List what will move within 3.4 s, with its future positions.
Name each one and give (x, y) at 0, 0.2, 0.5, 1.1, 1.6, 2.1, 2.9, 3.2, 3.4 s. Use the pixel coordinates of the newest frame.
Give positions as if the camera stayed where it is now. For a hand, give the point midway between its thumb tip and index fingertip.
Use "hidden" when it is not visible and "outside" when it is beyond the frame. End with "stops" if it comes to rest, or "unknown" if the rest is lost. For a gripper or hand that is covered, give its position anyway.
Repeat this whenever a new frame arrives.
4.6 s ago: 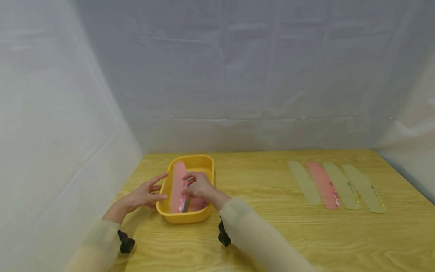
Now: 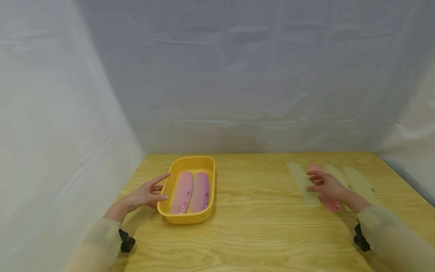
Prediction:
plain pale yellow comb: (303, 184) (299, 184) (297, 185) (296, 185) (296, 183) (291, 180) (265, 173) (257, 172) (250, 172)
right hand: (298, 180) (294, 180) (287, 179) (288, 180) (290, 179) (288, 174) (264, 169) (257, 170) (250, 170)

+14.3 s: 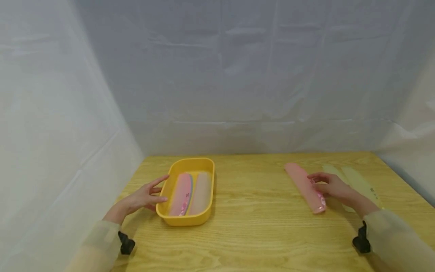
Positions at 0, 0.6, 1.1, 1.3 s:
pink comb with flower print: (306, 187) (288, 179) (268, 174) (258, 173)
right hand: (300, 180) (286, 173) (266, 169) (258, 168)

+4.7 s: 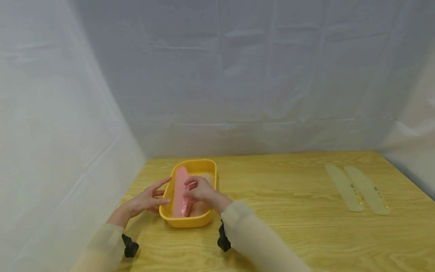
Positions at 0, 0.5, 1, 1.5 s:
right hand: (180, 188) (179, 189) (177, 186) (191, 178)

